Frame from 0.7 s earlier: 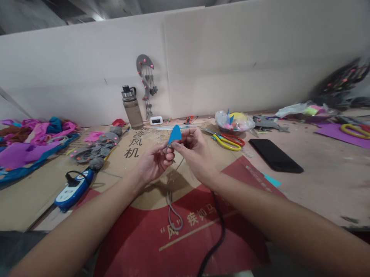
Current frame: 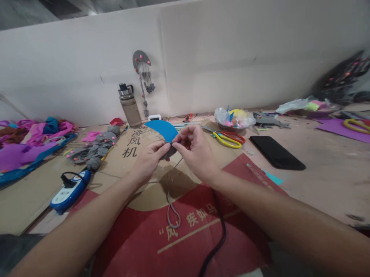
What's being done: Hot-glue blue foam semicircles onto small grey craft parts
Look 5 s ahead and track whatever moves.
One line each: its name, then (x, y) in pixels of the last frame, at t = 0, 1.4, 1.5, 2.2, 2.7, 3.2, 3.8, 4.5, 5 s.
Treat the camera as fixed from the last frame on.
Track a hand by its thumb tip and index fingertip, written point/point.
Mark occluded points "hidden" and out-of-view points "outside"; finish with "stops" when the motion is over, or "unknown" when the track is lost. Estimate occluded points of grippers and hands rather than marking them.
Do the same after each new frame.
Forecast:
blue foam crescent with grey wrapped tip: (164, 129) (139, 125) (137, 125) (136, 126) (142, 130) (147, 131) (151, 131) (149, 129) (163, 140)
blue hot glue gun: hidden (188, 145) (188, 145) (188, 145) (188, 145) (188, 145) (187, 145) (184, 131) (179, 136)
grey yarn strand: (169, 200) (167, 183) (166, 183) (157, 172) (159, 176) (162, 179) (161, 180) (161, 178) (164, 182)
left hand: (172, 144)/(174, 152) (150, 133)/(151, 135) (147, 133)/(148, 134) (145, 135)/(146, 135) (151, 140)/(151, 141) (154, 140)/(154, 141) (158, 141)/(159, 144) (157, 139)/(158, 143) (168, 149)/(170, 153)
right hand: (174, 143)/(182, 135) (169, 162)/(170, 166) (168, 164)/(170, 169) (162, 184)/(163, 183) (160, 187)/(167, 185) (170, 171)/(168, 172) (188, 154)/(192, 152) (189, 142)/(188, 138) (181, 145)/(186, 148)

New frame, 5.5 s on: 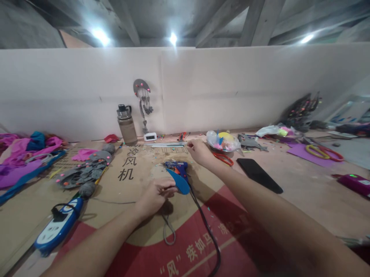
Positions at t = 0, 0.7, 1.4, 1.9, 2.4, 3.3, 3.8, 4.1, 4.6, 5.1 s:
blue foam crescent with grey wrapped tip: (180, 182) (183, 188) (193, 187) (194, 188) (194, 187) (193, 186) (193, 186) (193, 185) (161, 156) (150, 149)
long translucent glue stick: hidden hidden (223, 144) (221, 150) (212, 159) (218, 164) (219, 164) (219, 165) (219, 167) (217, 163)
grey yarn strand: (166, 223) (166, 225) (168, 223) (168, 222) (169, 221) (169, 221) (169, 220) (169, 220) (167, 208) (165, 205)
left hand: (179, 191)/(177, 192) (181, 192)/(183, 199) (189, 193)/(194, 198) (185, 195)/(192, 197) (187, 195)/(191, 197) (187, 194)/(192, 195) (186, 194)/(191, 195) (186, 193)/(190, 195) (165, 167)/(166, 171) (156, 161)/(158, 164)
right hand: (188, 147)/(187, 148) (175, 145)/(175, 144) (209, 151)/(213, 150) (207, 154)/(211, 153) (204, 153)/(202, 153) (201, 163)/(202, 165) (197, 164)/(197, 166) (195, 164)/(194, 165) (180, 172)/(187, 179) (178, 167)/(182, 173)

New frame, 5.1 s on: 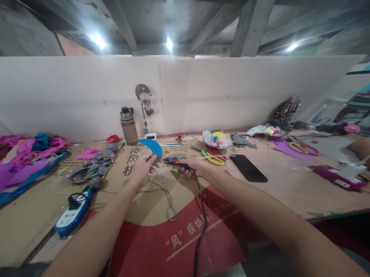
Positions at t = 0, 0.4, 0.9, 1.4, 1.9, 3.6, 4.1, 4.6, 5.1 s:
blue foam crescent with grey wrapped tip: (153, 145) (152, 148) (151, 151) (154, 153) stops
blue hot glue gun: (177, 162) (185, 147) (184, 149) (194, 142) (191, 143) (202, 137) (196, 140) (191, 144) (187, 146)
long translucent glue stick: (212, 157) (223, 148) (236, 153) (242, 146) (237, 146) (246, 147) (243, 153) (241, 159) (237, 157)
left hand: (159, 156)/(160, 159) (158, 157)/(159, 160) (157, 158)/(158, 162) (158, 161)/(159, 166) (160, 162)/(161, 168) stops
right hand: (178, 162)/(182, 167) (183, 159)/(185, 154) (185, 159)/(186, 151) (191, 150)/(192, 148) (188, 153)/(188, 152) (198, 145)/(199, 146) unknown

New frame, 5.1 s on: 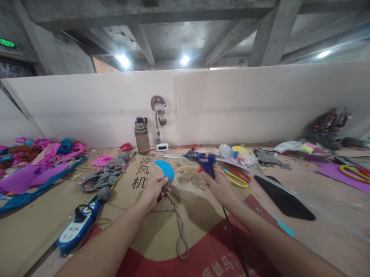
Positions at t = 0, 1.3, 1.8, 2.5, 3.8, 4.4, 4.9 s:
blue foam crescent with grey wrapped tip: (166, 168) (167, 165) (169, 165) (167, 164) (165, 163) (161, 161) (169, 161)
blue hot glue gun: (203, 161) (188, 178) (188, 178) (188, 179) (189, 178) (193, 173) (179, 184)
long translucent glue stick: (272, 183) (256, 195) (258, 198) (262, 201) (266, 206) (237, 173) (223, 176)
grey yarn strand: (177, 217) (180, 221) (180, 221) (180, 220) (180, 219) (174, 217) (174, 226)
left hand: (170, 177)/(171, 184) (173, 177)/(173, 183) (172, 177)/(174, 183) (170, 176)/(173, 182) (169, 173)/(170, 179) (166, 170)/(167, 174) (170, 171)/(171, 173)
right hand: (203, 171)/(202, 165) (191, 185)/(191, 183) (191, 186)/(191, 183) (192, 186)/(191, 182) (193, 186)/(192, 180) (191, 179)/(192, 180) (182, 180)/(185, 178)

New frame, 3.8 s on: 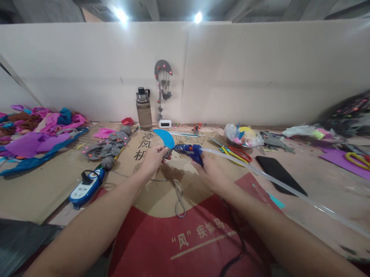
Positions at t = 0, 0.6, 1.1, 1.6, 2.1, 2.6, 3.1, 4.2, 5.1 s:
blue foam crescent with grey wrapped tip: (166, 138) (162, 136) (171, 135) (170, 134) (172, 136) (173, 136) (175, 137) (172, 141) (188, 145)
blue hot glue gun: (192, 152) (196, 148) (181, 156) stops
long translucent glue stick: (272, 179) (245, 148) (232, 149) stops
left hand: (170, 147)/(171, 153) (167, 145)/(168, 149) (171, 146)/(172, 147) (172, 145)/(173, 148) (176, 147)/(178, 150) (179, 147)/(178, 151) (181, 148)/(180, 152) (183, 154)/(175, 151) (180, 150)/(175, 150)
right hand: (194, 160)/(192, 155) (192, 155)/(192, 156) (183, 155)/(186, 153) (177, 149)/(178, 153) (185, 148)/(184, 151) (184, 148)/(185, 152) (185, 149)/(184, 151) (181, 150)/(179, 152) (181, 151)/(179, 153)

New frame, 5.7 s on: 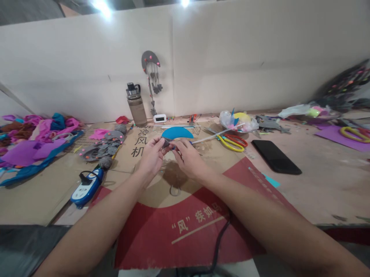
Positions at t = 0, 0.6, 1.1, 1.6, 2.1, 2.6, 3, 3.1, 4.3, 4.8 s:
blue foam crescent with grey wrapped tip: (176, 133) (164, 130) (164, 130) (163, 129) (162, 129) (159, 130) (163, 130) stops
blue hot glue gun: (177, 148) (177, 148) (182, 147) (193, 131) (192, 130) (179, 136) (176, 140) stops
long translucent glue stick: (216, 134) (216, 134) (217, 135) (241, 136) (245, 142) (240, 148) (239, 159) stops
grey yarn strand: (172, 185) (176, 166) stops
left hand: (166, 138)/(163, 140) (155, 135)/(153, 138) (154, 134)/(153, 137) (153, 134)/(151, 136) (153, 134)/(151, 137) (155, 135)/(153, 138) (158, 136)/(155, 138) (158, 136)/(155, 139) (157, 134)/(154, 138) (155, 133)/(153, 137)
right hand: (174, 150)/(167, 144) (185, 140)/(185, 144) (186, 154)/(189, 154) (194, 143)/(193, 137) (194, 143)/(189, 138) (185, 146)/(181, 142) (180, 147)/(178, 145) stops

